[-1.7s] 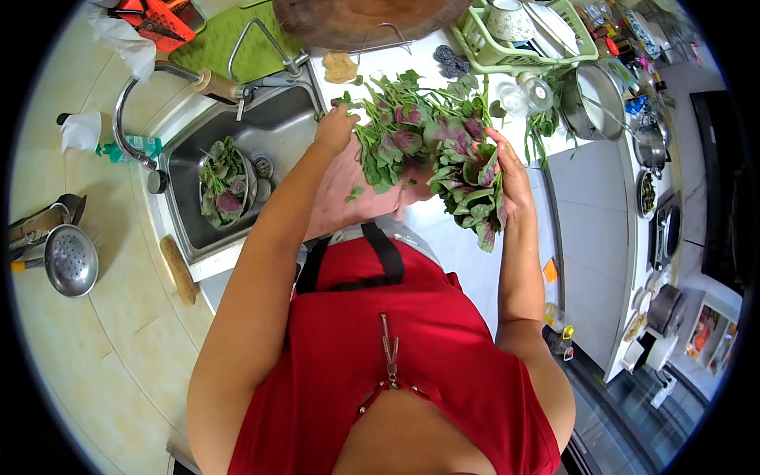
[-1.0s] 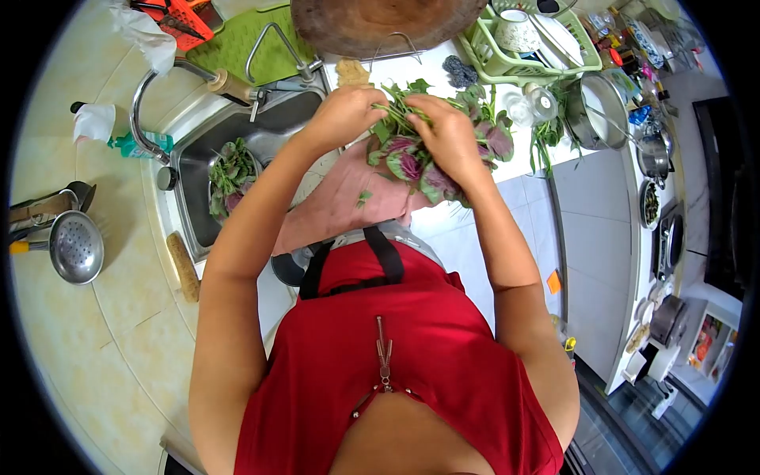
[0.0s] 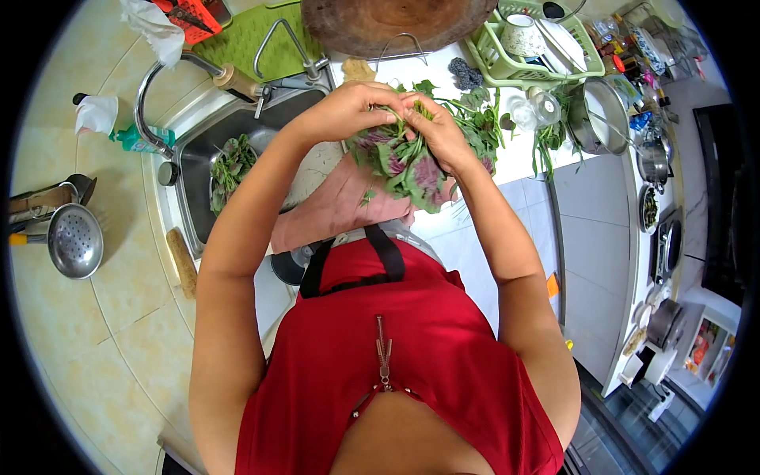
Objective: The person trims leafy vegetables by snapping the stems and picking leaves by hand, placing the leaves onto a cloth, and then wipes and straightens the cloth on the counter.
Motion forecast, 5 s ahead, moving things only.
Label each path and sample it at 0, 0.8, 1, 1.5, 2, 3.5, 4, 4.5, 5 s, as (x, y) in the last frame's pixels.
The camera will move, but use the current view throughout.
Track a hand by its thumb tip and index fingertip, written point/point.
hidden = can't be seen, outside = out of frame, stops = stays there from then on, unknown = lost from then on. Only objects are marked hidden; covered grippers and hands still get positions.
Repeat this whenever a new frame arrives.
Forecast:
bunch of green and purple amaranth leaves: (416, 169) (422, 187) (432, 191) (475, 179) (500, 197) (482, 164) (448, 170) (446, 171) (461, 171)
leafy amaranth sprig: (385, 137) (382, 158) (391, 140) (417, 95) (459, 105) hidden hidden hidden hidden
leafy amaranth sprig: hidden hidden hidden hidden (408, 139) (423, 114) (412, 122) (389, 135) (411, 143)
left hand: (395, 120)/(401, 115) (398, 109)/(402, 103) (397, 110)/(399, 103) (400, 86)/(400, 82) (456, 92)/(448, 57) (393, 113)/(390, 114) (409, 122)/(408, 120) (398, 115)/(397, 117) (426, 128)/(420, 128)
right hand: (403, 113)/(395, 113) (408, 124)/(395, 121) (412, 134)/(396, 130) (492, 144)/(483, 146) (526, 158)/(521, 140) (458, 110)/(458, 94) (425, 123)/(420, 120) (442, 122)/(437, 125) (478, 122)/(472, 127)

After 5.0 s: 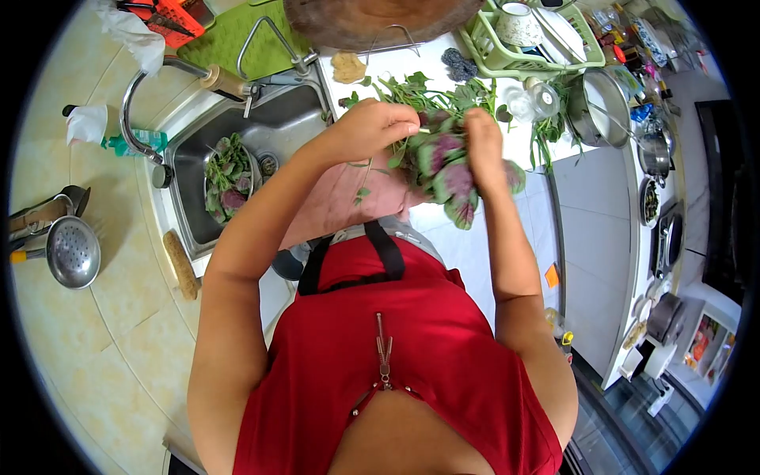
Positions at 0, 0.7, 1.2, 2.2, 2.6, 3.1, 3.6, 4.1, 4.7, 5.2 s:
bunch of green and purple amaranth leaves: (454, 169) (494, 202) (480, 203) (463, 149) (436, 164) (513, 176) (491, 201) (495, 192) (527, 212) (518, 223)
leafy amaranth sprig: hidden (411, 127) (421, 113) (408, 109) (423, 114) hidden hidden hidden hidden hidden
leafy amaranth sprig: hidden hidden hidden hidden (391, 85) (398, 91) (464, 128) (470, 148) (454, 75) hidden
leafy amaranth sprig: hidden hidden hidden hidden hidden hidden hidden hidden (432, 117) (414, 98)
left hand: (414, 127)/(409, 126) (382, 110)/(387, 108) (388, 100)/(391, 95) (393, 112)/(400, 109) (407, 108)/(413, 109) (361, 98)/(369, 101) (445, 132)/(447, 134) (454, 157)/(453, 150) (449, 83)/(446, 82) (374, 86)/(382, 81)
right hand: (471, 117)/(465, 123) (514, 160)/(496, 147) (485, 151)/(479, 148) (418, 116)/(416, 105) (449, 103)/(437, 102) (535, 125)/(525, 116) (491, 148)/(482, 141) (469, 158)/(468, 155) (557, 189)/(549, 192) (545, 185)/(535, 190)

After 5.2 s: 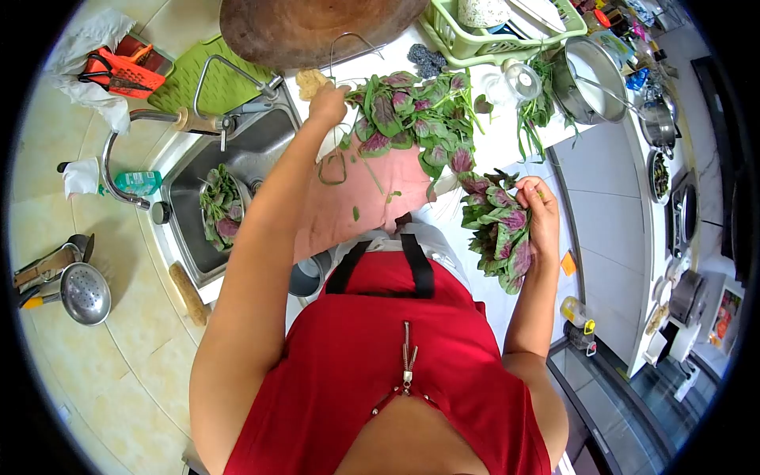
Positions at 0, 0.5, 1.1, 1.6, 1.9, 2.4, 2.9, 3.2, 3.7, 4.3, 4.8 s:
bunch of green and purple amaranth leaves: (499, 228) (483, 219) (452, 171) (460, 151) (459, 157) (454, 152) (427, 181) (446, 172) (457, 190) (513, 202) (517, 213)
leafy amaranth sprig: (382, 104) (402, 83) (397, 94) (392, 98) (397, 90) (403, 106) (385, 120) (388, 130) (399, 132) (423, 71) hidden
leafy amaranth sprig: hidden hidden hidden hidden hidden hidden hidden hidden hidden (390, 134) (391, 118)
left hand: (338, 99)/(346, 92) (369, 58)/(366, 56) (370, 84)/(369, 90) (384, 91)/(386, 100) (381, 91)/(380, 93) (391, 103)/(396, 101) (386, 92)/(389, 85) (398, 98)/(400, 94) (414, 106)/(414, 102) (418, 52)/(416, 59) (365, 103)/(366, 99)
right hand: (526, 182)/(516, 188) (500, 172)/(494, 172) (429, 114)/(424, 105) (397, 115)/(403, 106) (401, 117)/(400, 109) (435, 95)/(425, 86) (398, 127)/(388, 117) (406, 119)/(393, 106) (431, 136)/(421, 134) (544, 155)/(540, 150) (550, 163)/(542, 159)

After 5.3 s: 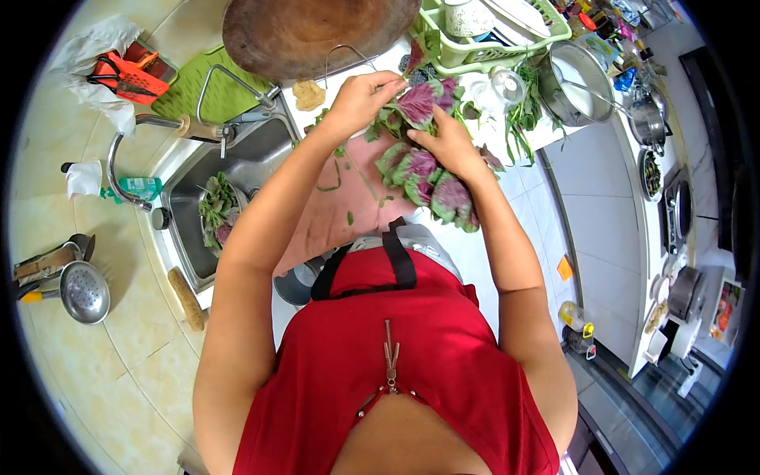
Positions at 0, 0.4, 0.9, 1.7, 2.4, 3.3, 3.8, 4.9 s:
bunch of green and purple amaranth leaves: (435, 183) (435, 174) (446, 170) (435, 175) (413, 183) (410, 182) (412, 187) (432, 178)
leafy amaranth sprig: (418, 97) (420, 100) (391, 108) (366, 161) (352, 173) (356, 156) (359, 158) (407, 125)
left hand: (400, 85)/(398, 87) (372, 99)/(379, 100) (378, 98)/(375, 104) (357, 83)/(356, 105) (386, 89)/(367, 105) (383, 70)/(385, 89) (382, 69)/(388, 88) (406, 96)/(409, 99)
right hand: (413, 133)/(423, 111) (416, 115)/(426, 111) (403, 114)/(400, 96) (399, 120)/(407, 121) (372, 120)/(379, 121) (388, 105)/(375, 108) (387, 112)/(377, 117) (438, 102)/(428, 104)

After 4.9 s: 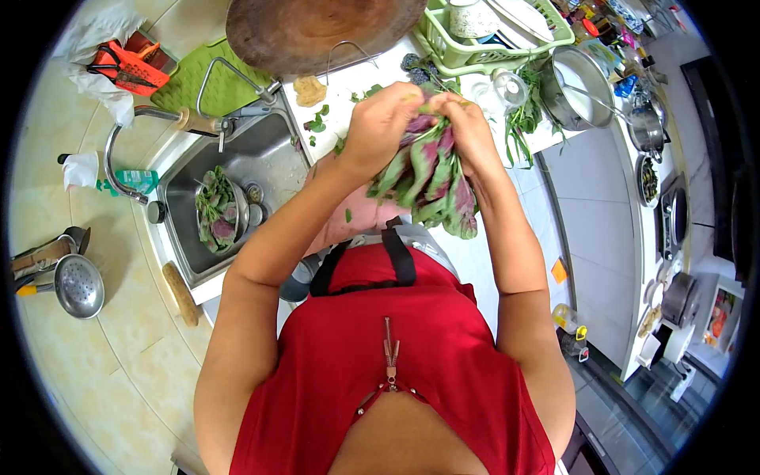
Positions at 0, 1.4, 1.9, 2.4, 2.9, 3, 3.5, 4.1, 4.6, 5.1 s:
bunch of green and purple amaranth leaves: (435, 178) (512, 218) (491, 214) (466, 203) (450, 202) (452, 203) (431, 176) (454, 172) (426, 171) (455, 160)
leafy amaranth sprig: (413, 125) (437, 83) hidden hidden hidden hidden hidden hidden hidden hidden
leafy amaranth sprig: hidden (429, 138) (437, 136) (440, 98) (403, 105) (407, 91) (434, 98) (417, 108) (410, 113) (396, 101)
left hand: (413, 96)/(415, 99) (420, 85)/(420, 74) (406, 127)/(413, 120) (423, 81)/(422, 79) (380, 98)/(377, 87) (380, 94)/(376, 83) (402, 120)/(405, 106) (379, 119)/(375, 111) (396, 124)/(390, 120) (358, 108)/(357, 104)
right hand: (442, 102)/(432, 104) (535, 172)/(532, 175) (509, 173)/(501, 162) (474, 153)/(465, 135) (453, 150)/(441, 132) (453, 151)/(442, 132) (428, 118)/(427, 110) (438, 120)/(459, 81) (417, 114)/(421, 115) (478, 109)/(469, 117)

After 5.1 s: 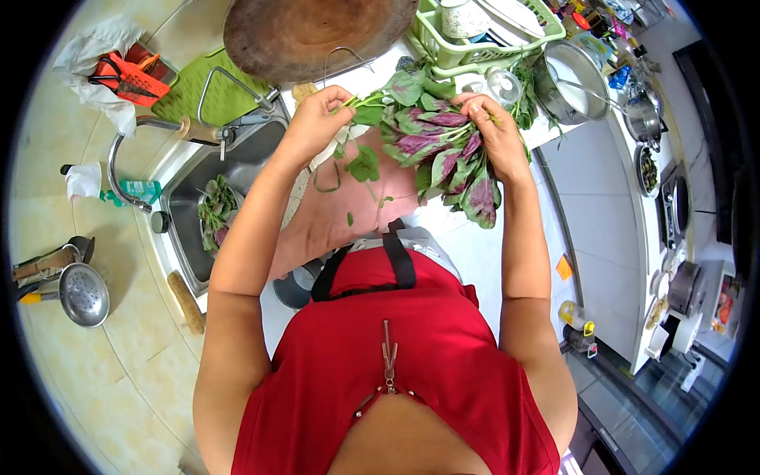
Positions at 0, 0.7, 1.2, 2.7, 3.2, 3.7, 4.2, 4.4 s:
bunch of green and purple amaranth leaves: (451, 157) (466, 133) (534, 180) (505, 215) (490, 208) (487, 214) (466, 205) (464, 203)
leafy amaranth sprig: (389, 100) (399, 129) (356, 141) (444, 94) hidden hidden hidden hidden
left hand: (354, 110)/(353, 106) (393, 143)/(391, 139) (339, 144)/(339, 145) (438, 109)/(425, 93) (428, 108)/(411, 113) (448, 101)/(446, 85) (322, 130)/(308, 122) (317, 129)/(314, 126)
right hand: (471, 105)/(463, 113) (410, 147)/(416, 143) (578, 153)/(570, 148) (540, 187)/(535, 190) (524, 173)/(519, 177) (519, 182)/(513, 185) (495, 164)/(489, 166) (493, 163)/(486, 164)

